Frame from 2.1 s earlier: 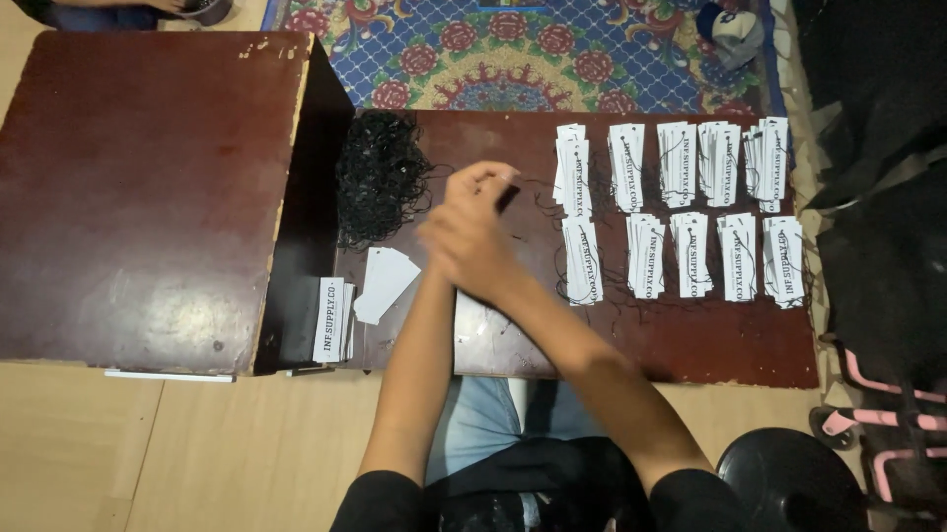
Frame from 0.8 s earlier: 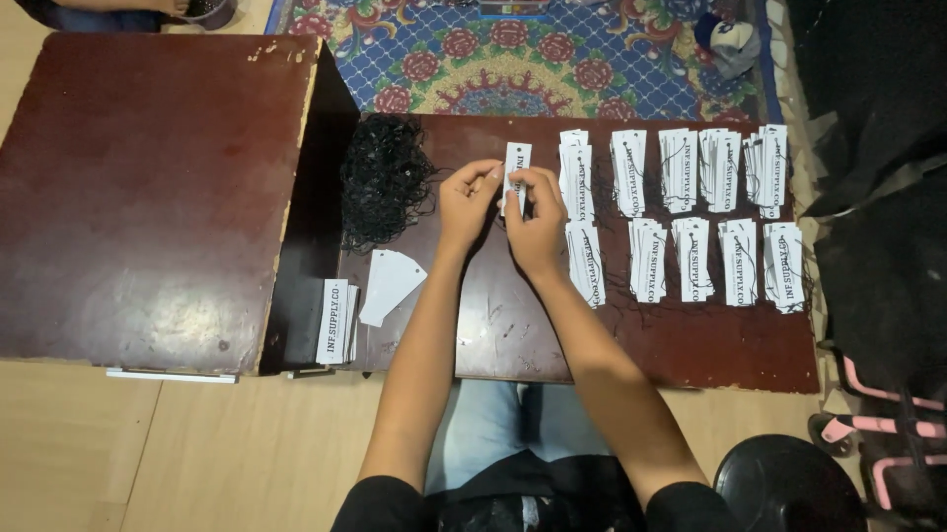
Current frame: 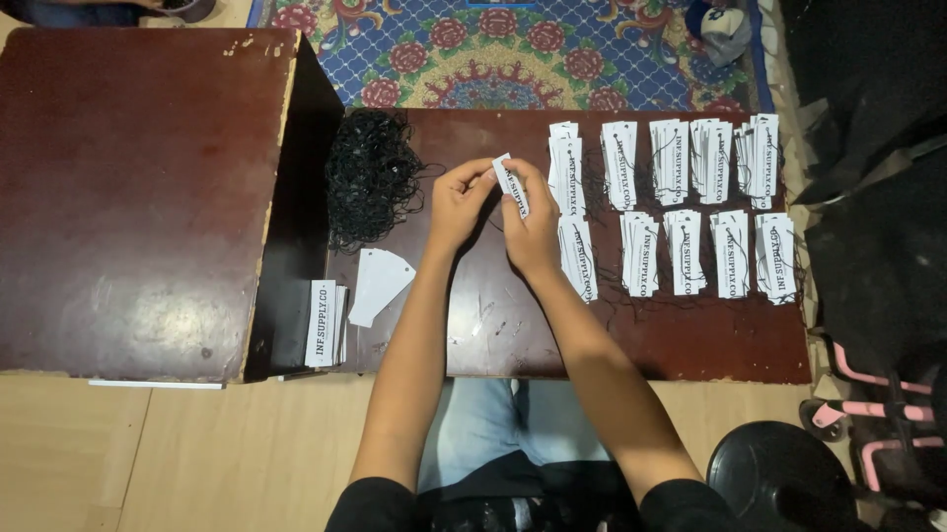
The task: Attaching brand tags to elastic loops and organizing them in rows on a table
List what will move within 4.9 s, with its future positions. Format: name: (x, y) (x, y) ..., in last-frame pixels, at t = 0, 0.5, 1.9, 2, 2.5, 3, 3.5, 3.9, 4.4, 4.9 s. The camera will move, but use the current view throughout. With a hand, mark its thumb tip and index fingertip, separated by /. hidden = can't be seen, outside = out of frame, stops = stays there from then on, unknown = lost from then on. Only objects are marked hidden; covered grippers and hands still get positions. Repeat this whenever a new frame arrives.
white brand tag: (511, 185) (521, 190) (485, 184) (488, 185) (597, 250) (576, 259) (582, 265) stops
black elastic loop: hidden hidden hidden hidden hidden hidden (422, 172) (435, 177) (449, 183) (463, 189)
left hand: (501, 167)/(505, 157) (504, 179)/(512, 170) (471, 157)/(474, 153) (472, 156)/(478, 154) (468, 155)/(479, 156) (468, 155)/(478, 157) (369, 165)/(399, 142) (334, 187)/(377, 166) (487, 170)/(486, 202) (396, 153)/(407, 147)
right hand: (510, 196)/(504, 162) (514, 182)/(514, 176) (485, 202)/(493, 187) (488, 202)/(494, 189) (588, 269)/(599, 260) (570, 279)/(578, 270) (449, 239)/(440, 224) (429, 231)/(423, 225) (499, 176)/(492, 175) (500, 193)/(493, 194)

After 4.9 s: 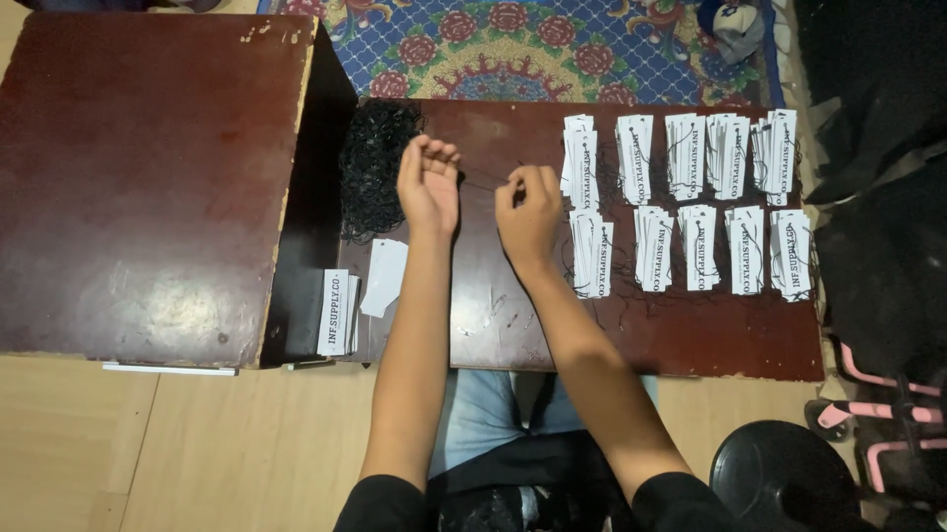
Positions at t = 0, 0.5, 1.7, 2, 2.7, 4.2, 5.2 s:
white brand tag: hidden (403, 275) (392, 277) (449, 223) (528, 171) (512, 181) (499, 174)
left hand: (414, 143)/(426, 137) (502, 171)/(509, 169) (513, 177)/(519, 179) (482, 189)/(486, 153) (500, 159)/(509, 154) (502, 165)/(513, 168) (479, 149)/(479, 144)
right hand: (518, 185)/(512, 185) (437, 224)/(440, 222) (406, 275)/(415, 250) (448, 212)/(452, 202) (525, 169)/(526, 159) (515, 167)/(513, 172) (493, 188)/(507, 176)

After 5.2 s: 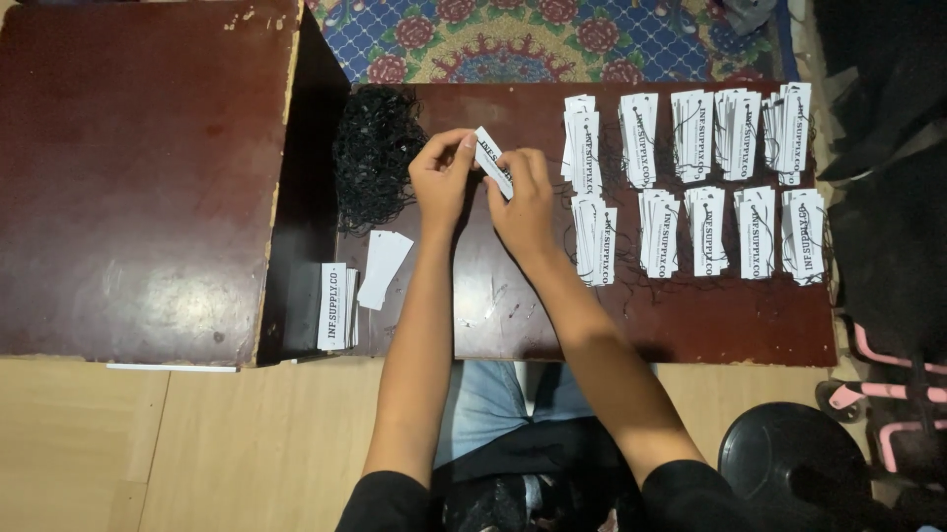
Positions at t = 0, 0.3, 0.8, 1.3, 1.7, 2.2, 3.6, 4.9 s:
white brand tag: (494, 163) (511, 173) (676, 237) (649, 254) (592, 234) (593, 246) stops
left hand: (473, 136)/(473, 131) (468, 134)/(476, 132) (472, 133)/(483, 136) (471, 132)/(482, 135) (471, 133)/(481, 135) (519, 168)/(509, 176) (517, 161)/(516, 170) (409, 124)/(428, 135)
right hand: (488, 177)/(502, 164) (511, 193)/(521, 181) (662, 246)/(691, 238) (626, 243)/(647, 241) (575, 248)/(598, 242) (469, 212)/(473, 205) (368, 168)/(366, 168) (509, 150)/(503, 149)

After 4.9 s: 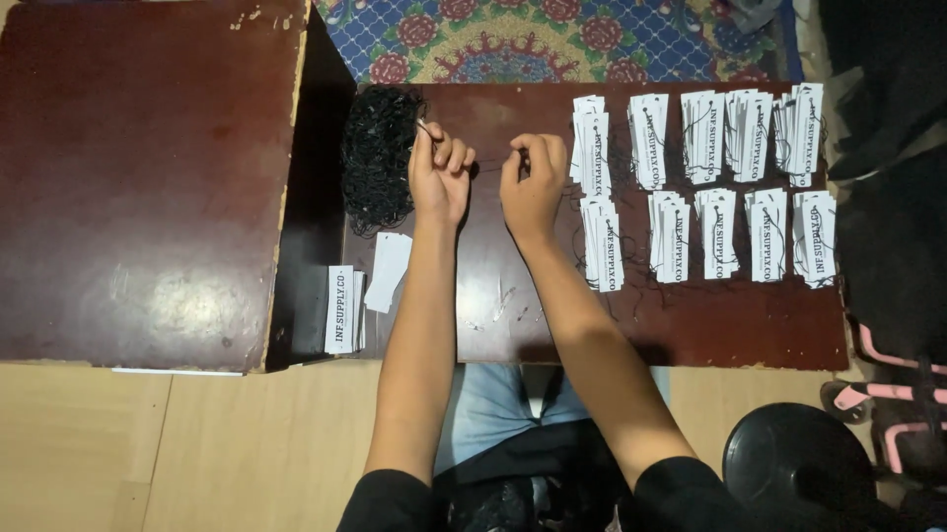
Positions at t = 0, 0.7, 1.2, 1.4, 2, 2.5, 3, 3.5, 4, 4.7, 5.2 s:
white brand tag: (392, 272) (392, 272) (390, 272) (388, 272) (511, 176) (520, 163) (514, 160) (509, 162) (517, 168) (489, 155) (486, 160)
left hand: (419, 125)/(439, 136) (427, 124)/(440, 134) (517, 155)/(511, 160) (515, 156)/(508, 160) (508, 153)/(510, 147) (500, 151)/(508, 147) (504, 150)/(510, 150) (496, 156)/(506, 152) (499, 149)/(509, 154) (468, 139)/(474, 144) (457, 134)/(461, 134)
right hand: (521, 151)/(516, 150) (534, 165)/(524, 166) (390, 274)/(414, 241) (400, 279)/(417, 241) (504, 164)/(510, 166) (507, 155)/(515, 149) (519, 151)/(513, 143) (504, 160)/(509, 151) (510, 160)/(511, 153) (508, 203)/(507, 217) (495, 179)/(504, 165)

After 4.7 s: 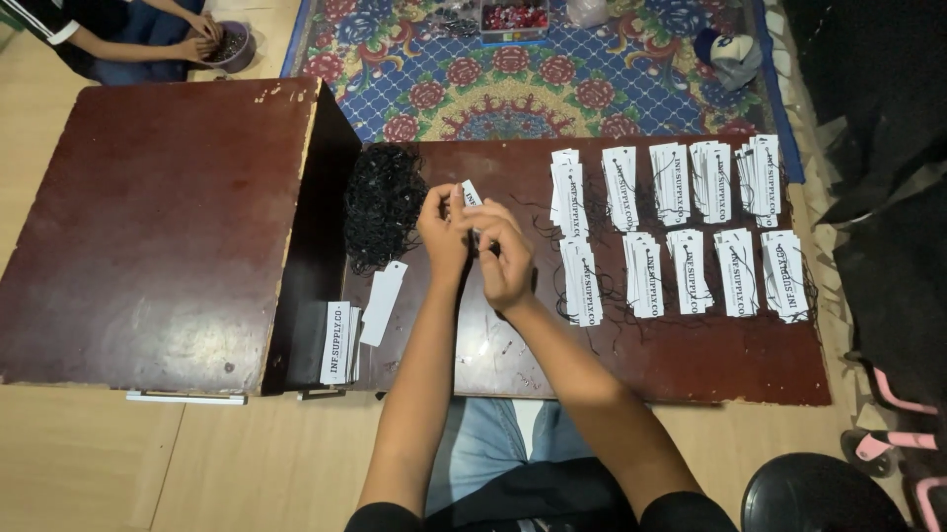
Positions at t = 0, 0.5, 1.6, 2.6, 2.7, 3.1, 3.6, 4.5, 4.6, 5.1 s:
white brand tag: (473, 201) (472, 206) (695, 271) (584, 283) stops
black elastic loop: hidden hidden hidden hidden hidden hidden hidden (458, 206) (460, 216) (471, 228)
left hand: (455, 188)/(461, 192) (445, 184)/(449, 184) (440, 181)/(459, 190) (499, 201)/(499, 207) (494, 199)/(497, 204) (488, 199)/(493, 202) (491, 195)/(495, 190) (415, 179)/(427, 179) stops
right hand: (483, 242)/(482, 254) (475, 222)/(482, 209) (685, 285)/(700, 271) (393, 266)/(387, 259) (381, 266)/(373, 258) (358, 263)/(352, 256) (359, 223)/(358, 224) (479, 212)/(468, 218) (483, 216)/(473, 227) (513, 215)/(499, 228)

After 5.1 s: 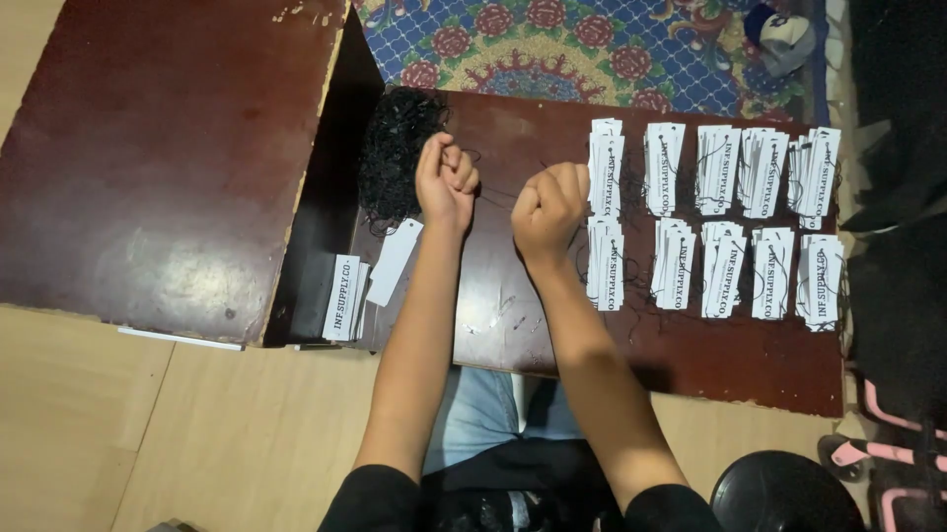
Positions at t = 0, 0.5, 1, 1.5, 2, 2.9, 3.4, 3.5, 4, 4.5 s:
white brand tag: (394, 262) (394, 262) (390, 262) (519, 186) (537, 167) (529, 170) (521, 176) (522, 172) (491, 155) (497, 163)
left hand: (435, 137)/(449, 139) (531, 167)/(533, 171) (527, 172)/(533, 178) (522, 173)/(528, 164) (519, 162)/(530, 161) (513, 165)/(530, 155) (510, 157)/(525, 159) (499, 152)/(509, 155) (454, 142)/(460, 139) (468, 141)/(477, 141)
right hand: (547, 189)/(530, 201) (416, 227)/(418, 221) (406, 256)/(424, 227) (526, 167)/(529, 167) (526, 160)/(534, 153) (524, 163)/(523, 156) (526, 167)/(527, 169) (524, 168)/(527, 173) (545, 173)/(551, 171) (502, 186)/(509, 174)

